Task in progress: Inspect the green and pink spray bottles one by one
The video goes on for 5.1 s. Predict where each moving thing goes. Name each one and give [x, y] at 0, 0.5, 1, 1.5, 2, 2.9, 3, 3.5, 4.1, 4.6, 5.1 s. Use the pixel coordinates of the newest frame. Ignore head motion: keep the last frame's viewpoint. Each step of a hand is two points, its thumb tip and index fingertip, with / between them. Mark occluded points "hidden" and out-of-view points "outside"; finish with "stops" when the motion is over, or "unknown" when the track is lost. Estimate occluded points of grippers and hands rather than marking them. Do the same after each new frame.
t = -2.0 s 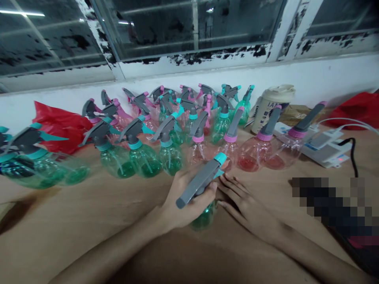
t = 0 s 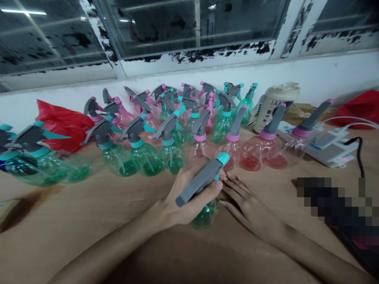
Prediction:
green spray bottle: [203, 200] [201, 201] [201, 202] [200, 203] [134, 222] [79, 177] [79, 175] [86, 164] [84, 161] stops
green spray bottle: [114, 154] [114, 154] [114, 154] [114, 154] [114, 154] [114, 154] [114, 154] [114, 154] [115, 161] [111, 177] [171, 214]
left hand: [221, 184]/[224, 180] [227, 190]/[222, 182] [222, 204]/[213, 181] [210, 211]/[202, 188] [133, 235]/[131, 214] [73, 178]/[64, 168] [74, 177]/[62, 164] [82, 164]/[78, 158] [113, 168]/[90, 154] [110, 181]/[94, 179] [187, 245]/[153, 217]

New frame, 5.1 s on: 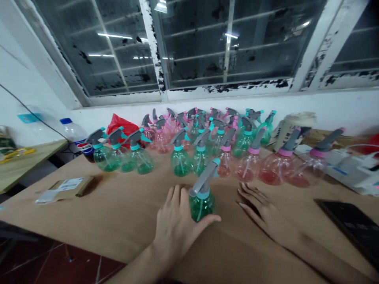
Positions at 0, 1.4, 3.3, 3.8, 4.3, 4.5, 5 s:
green spray bottle: [202, 200] [222, 195] [221, 194] [223, 196] [229, 197] stops
left hand: [217, 217]/[191, 195] [230, 185]/[237, 182] [231, 182]/[231, 182] [234, 184]/[236, 189] [242, 188]/[247, 188] [244, 187]/[255, 179] [243, 187]/[250, 184]

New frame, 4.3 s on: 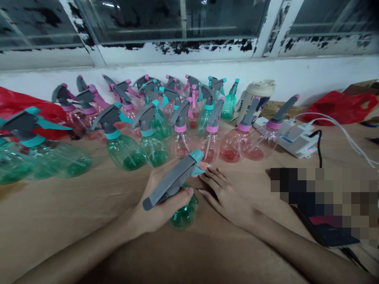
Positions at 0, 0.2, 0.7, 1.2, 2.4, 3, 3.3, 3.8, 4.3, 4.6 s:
green spray bottle: [179, 197] [180, 197] [181, 196] hidden [181, 200] [181, 198] [181, 199] [180, 200] [143, 209] [93, 206]
left hand: [191, 188]/[197, 184] [191, 187]/[205, 174] [192, 185]/[201, 179] unknown

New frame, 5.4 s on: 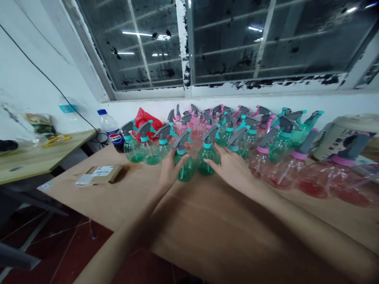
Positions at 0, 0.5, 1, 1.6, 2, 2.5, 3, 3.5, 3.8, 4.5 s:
green spray bottle: [184, 160] [185, 155] [184, 153] [184, 149] stops
green spray bottle: [207, 155] [206, 155] [204, 159] [200, 176] [215, 201] [247, 195] [256, 187] [257, 187] stops
left hand: [187, 155]/[182, 149] [188, 150]/[184, 146] [188, 147]/[182, 138] [200, 174]/[193, 156] [234, 188]/[234, 167] [265, 182]/[275, 171] [279, 173]/[285, 170] [280, 174]/[288, 163] [274, 175]/[276, 176] [274, 175]/[272, 176]
right hand: [208, 159]/[214, 143] [199, 152]/[211, 142] [197, 158]/[209, 147] [196, 180]/[204, 170] [206, 224]/[214, 188] [268, 222]/[262, 193] [286, 210]/[275, 195] [287, 210]/[276, 193] stops

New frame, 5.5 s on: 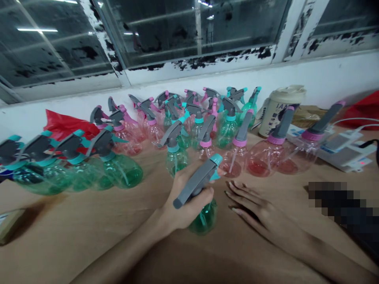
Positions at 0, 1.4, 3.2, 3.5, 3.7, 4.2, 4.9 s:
green spray bottle: [201, 204] hidden [206, 203] [206, 204] [205, 205] [204, 206] [208, 214]

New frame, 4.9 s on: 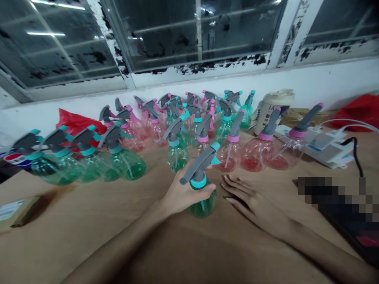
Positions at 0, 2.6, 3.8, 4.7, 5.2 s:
green spray bottle: [200, 191] [153, 151] stops
green spray bottle: [176, 152] [179, 150] [195, 191] [196, 187] [198, 186]
left hand: [212, 186]/[209, 167] [180, 151]/[169, 140] [201, 178]/[209, 167] [207, 174]/[211, 173] [202, 173]/[210, 172]
right hand: [230, 201]/[221, 184] [281, 189]/[272, 177] [210, 216]/[204, 183] [230, 204]/[222, 185] [230, 198]/[222, 188]

